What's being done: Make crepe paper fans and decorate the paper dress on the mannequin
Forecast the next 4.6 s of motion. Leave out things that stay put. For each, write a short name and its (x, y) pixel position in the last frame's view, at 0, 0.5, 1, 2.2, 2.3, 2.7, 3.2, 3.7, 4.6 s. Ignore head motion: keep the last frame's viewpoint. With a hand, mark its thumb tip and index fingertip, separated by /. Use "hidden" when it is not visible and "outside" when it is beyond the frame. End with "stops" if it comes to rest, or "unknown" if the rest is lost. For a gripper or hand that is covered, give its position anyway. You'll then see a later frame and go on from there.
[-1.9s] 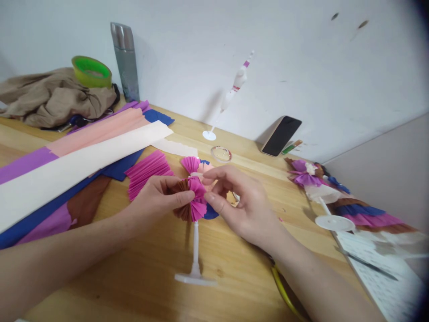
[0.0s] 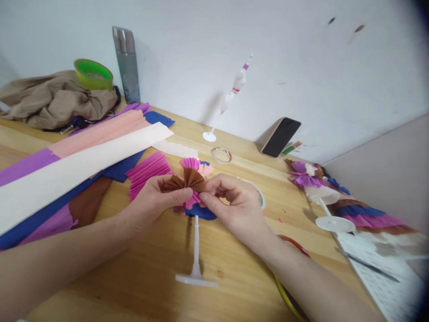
pink and brown pleated paper fan: (187, 188) (190, 196) (188, 192) (192, 199) (192, 199) (197, 195) (194, 196) (198, 200) (198, 199)
left hand: (197, 191)/(191, 197) (205, 210)/(196, 212) (199, 202)/(186, 208) (208, 217)/(204, 182) (208, 219)/(208, 188) (205, 210)/(202, 210) (200, 195)/(195, 193) (209, 203)/(202, 208) (195, 186)/(194, 203)
right hand: (201, 193)/(203, 198) (203, 196)/(203, 195) (195, 205)/(204, 205) (200, 196)/(209, 202) (201, 196)/(210, 200) (196, 201)/(196, 192) (203, 191)/(211, 199) (203, 190)/(210, 195) (203, 189)/(212, 193)

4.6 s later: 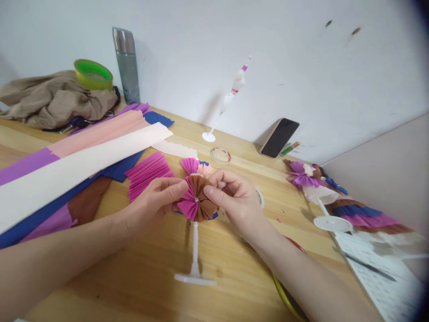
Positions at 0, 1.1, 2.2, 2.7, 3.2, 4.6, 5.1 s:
left hand: (194, 185)/(193, 203) (204, 204)/(198, 203) (205, 212)/(200, 206) (203, 200)/(200, 205) (202, 198)/(200, 203) (197, 192)/(191, 196) (196, 192)/(192, 195)
right hand: (202, 189)/(211, 192) (203, 186)/(210, 193) (201, 191)/(206, 194) (203, 191)/(205, 194) (198, 189)/(202, 193) (200, 190)/(205, 197) (202, 186)/(206, 192)

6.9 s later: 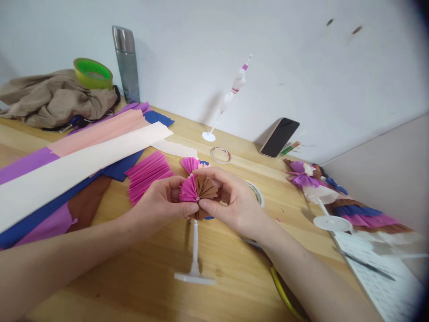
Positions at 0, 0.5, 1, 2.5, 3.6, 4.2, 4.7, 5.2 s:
pink and brown pleated paper fan: (199, 194) (198, 198) (195, 200) (190, 189) (190, 188) (191, 192) (196, 200) (196, 202)
scissors with yellow and red handles: (276, 276) (276, 276) (276, 276) (273, 258) (274, 215) (244, 202) (243, 218) (242, 222)
left hand: (207, 207)/(199, 196) (204, 198)/(196, 198) (204, 199)/(194, 202) (199, 190)/(196, 189) (197, 188)/(199, 181) (198, 195)/(198, 190) (209, 211)/(207, 203) (206, 216)/(206, 206)
right hand: (201, 201)/(191, 177) (201, 207)/(186, 181) (196, 199)/(192, 188) (294, 284)/(267, 254) (280, 233)/(238, 207) (236, 228)/(223, 208) (226, 241)/(216, 206) (225, 243)/(218, 211)

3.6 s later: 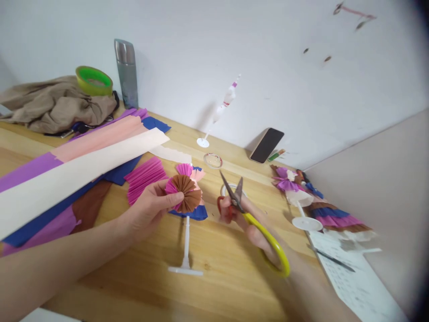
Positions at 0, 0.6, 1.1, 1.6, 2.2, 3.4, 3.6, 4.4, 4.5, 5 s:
pink and brown pleated paper fan: (184, 194) (185, 197) (188, 204) (189, 206) (190, 207) (189, 209) (189, 209) (189, 206) (189, 206) (189, 210)
scissors with yellow and red handles: (245, 217) (222, 207) (225, 220) (225, 222) (225, 223) (227, 222) (227, 221) (233, 218) (232, 218) (226, 223)
left hand: (189, 195)/(191, 188) (190, 200)/(191, 195) (198, 214)/(198, 207) (196, 217)/(197, 209) (197, 218)/(198, 213) (195, 220)/(200, 212) (196, 220)/(197, 212) (197, 217)/(198, 209) (199, 217)/(197, 211) (198, 223)/(201, 215)
right hand: (253, 231)/(225, 210) (218, 227)/(211, 211) (213, 238)/(206, 209) (212, 241)/(207, 213) (210, 246)/(207, 215) (210, 237)/(209, 216) (212, 235)/(213, 215) (219, 227)/(219, 215) (218, 231)/(221, 217) (211, 239)/(214, 219)

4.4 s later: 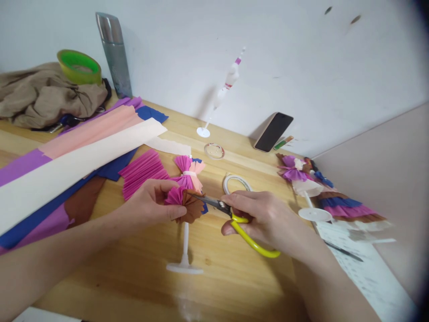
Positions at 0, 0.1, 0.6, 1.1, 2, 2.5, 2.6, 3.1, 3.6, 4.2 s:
scissors with yellow and red handles: (233, 216) (233, 216) (227, 221) (223, 223) (227, 220) (228, 217) (227, 216) (229, 215) (230, 212) (224, 213)
left hand: (194, 215)/(195, 206) (195, 215)/(194, 208) (194, 221)/(199, 212) (194, 225)/(196, 217) (195, 222)/(196, 214) (188, 212)/(196, 202) (190, 214)/(197, 193) (181, 210)/(196, 174) (184, 212)/(192, 175) (190, 199)/(187, 203)
right hand: (219, 224)/(219, 211) (217, 228)/(221, 213) (210, 236)/(213, 215) (206, 238)/(209, 217) (210, 230)/(217, 218) (213, 228)/(219, 216) (212, 229)/(218, 216) (213, 228)/(217, 213) (213, 221)/(220, 209) (205, 217)/(214, 211)

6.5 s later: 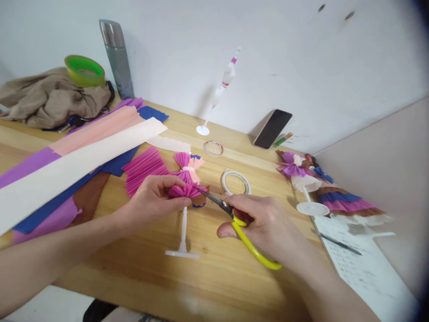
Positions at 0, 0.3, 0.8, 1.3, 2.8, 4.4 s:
pink and brown pleated paper fan: (186, 190) (186, 187) (187, 189) (190, 198) (196, 209) (187, 199)
scissors with yellow and red handles: (235, 217) (235, 217) (243, 217) (241, 218) (245, 226) (219, 240)
left hand: (193, 202)/(189, 199) (191, 198)/(187, 194) (193, 201)/(188, 196) (197, 208)/(190, 209) (205, 219)/(209, 218) (193, 202)/(197, 200)
right hand: (214, 222)/(231, 223) (216, 219)/(227, 217) (221, 224)/(238, 217) (218, 230)/(240, 221) (224, 233)/(229, 219) (227, 231)/(230, 239)

